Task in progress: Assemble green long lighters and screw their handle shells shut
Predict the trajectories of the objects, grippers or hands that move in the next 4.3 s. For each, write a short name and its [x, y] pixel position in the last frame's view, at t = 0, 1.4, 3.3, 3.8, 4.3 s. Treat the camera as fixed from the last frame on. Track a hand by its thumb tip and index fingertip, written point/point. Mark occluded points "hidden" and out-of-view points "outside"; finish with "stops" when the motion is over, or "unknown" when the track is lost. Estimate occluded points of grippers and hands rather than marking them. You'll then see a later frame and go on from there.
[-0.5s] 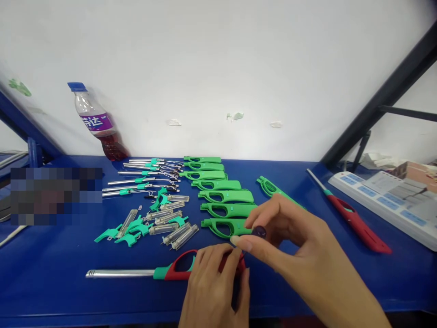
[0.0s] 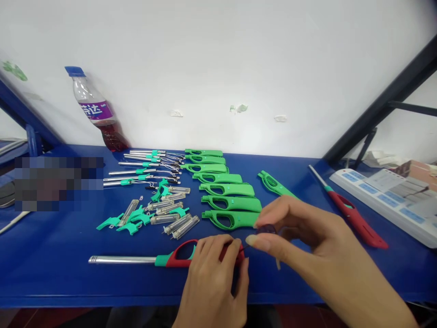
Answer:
red long lighter: [173, 261] [174, 261] [330, 210] stops
small screwdriver with clear purple handle: [270, 236] [315, 220] hidden hidden hidden
green handle shell half: [275, 187] [275, 187] [290, 197] [294, 198] [237, 227]
green handle shell cover half: [275, 184] [275, 184] [290, 194] [294, 195] [234, 220]
left hand: [237, 257]/[245, 244] [240, 257]/[246, 238] [287, 204]/[292, 193] [292, 203]/[296, 193] [275, 253]/[266, 259]
right hand: [247, 227]/[257, 232] [354, 183]/[353, 210] unknown

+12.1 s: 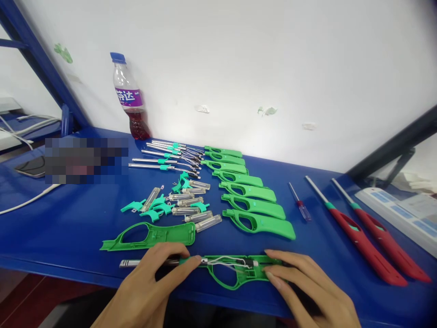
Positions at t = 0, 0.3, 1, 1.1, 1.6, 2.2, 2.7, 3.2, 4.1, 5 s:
left hand: [163, 271]/[201, 260] [163, 271]/[199, 262] [166, 270]/[198, 262] [163, 271]/[198, 262] [161, 274]/[198, 262] [163, 273]/[198, 260] [161, 272]/[198, 262] [162, 272]/[197, 260] [167, 273]/[197, 260] [226, 264]/[229, 272]
right hand: [277, 276]/[267, 271] [273, 275]/[265, 267] [257, 267]/[256, 266] [256, 263]/[256, 265] [258, 263]/[257, 264] [262, 266]/[256, 267] [255, 269]/[255, 268] [258, 263]/[255, 268] [257, 273]/[254, 277] [259, 276]/[257, 277]

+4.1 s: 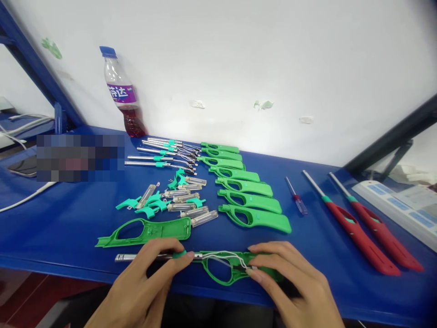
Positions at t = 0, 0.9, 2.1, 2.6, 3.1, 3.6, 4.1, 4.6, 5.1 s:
left hand: [162, 268]/[191, 255] [219, 258]/[224, 266] [200, 257]/[232, 246] [210, 256]/[232, 246] [195, 256]/[228, 251] [196, 254]/[227, 249] [195, 256]/[228, 248] [198, 257]/[228, 252] [197, 256]/[231, 248]
right hand: [252, 267]/[249, 270] [252, 270]/[251, 270] [253, 268]/[252, 270] [253, 266]/[252, 268] [254, 267]/[251, 267] [254, 270]/[252, 270] [252, 272]/[253, 274] [251, 274]/[248, 272] [258, 274]/[251, 275]

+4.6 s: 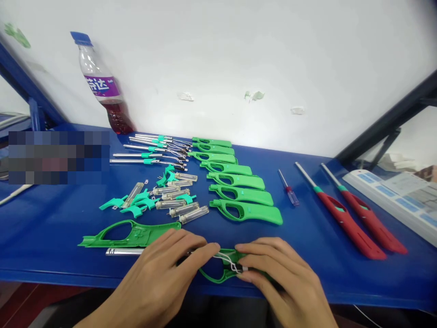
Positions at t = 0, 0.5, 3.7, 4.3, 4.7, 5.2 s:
teal plastic trigger: [134, 210] [134, 210] [134, 210] [134, 211] [161, 245] [214, 268]
left hand: [187, 254]/[218, 248] [186, 254]/[220, 243] [122, 204]/[135, 201] [126, 202]/[136, 204] [140, 234]/[163, 235] [188, 265]/[209, 259]

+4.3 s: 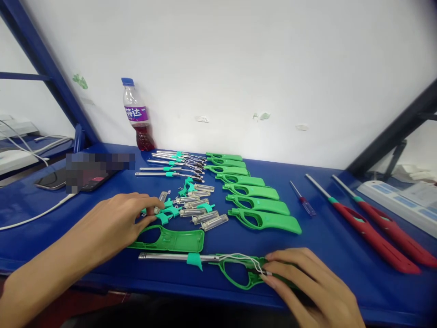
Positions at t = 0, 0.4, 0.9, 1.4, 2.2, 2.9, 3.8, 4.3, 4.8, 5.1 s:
teal plastic trigger: [162, 217] [197, 241] [243, 268] [243, 264] [247, 270] stops
left hand: [156, 209]/[162, 211] [181, 230]/[197, 234] [221, 263]/[236, 261] [210, 258]/[236, 259] [216, 263]/[240, 264] [219, 265]/[242, 265] [225, 271]/[241, 257] [228, 280]/[242, 260] [221, 278]/[242, 261] [218, 269]/[242, 264]
right hand: [272, 276]/[266, 272] [271, 274]/[265, 271] [271, 273]/[266, 274] [270, 274]/[266, 275] [271, 276]/[265, 277] [273, 276]/[266, 279] [272, 278]/[270, 284] [272, 276]/[270, 283] [279, 272]/[269, 272] [275, 263]/[259, 262]

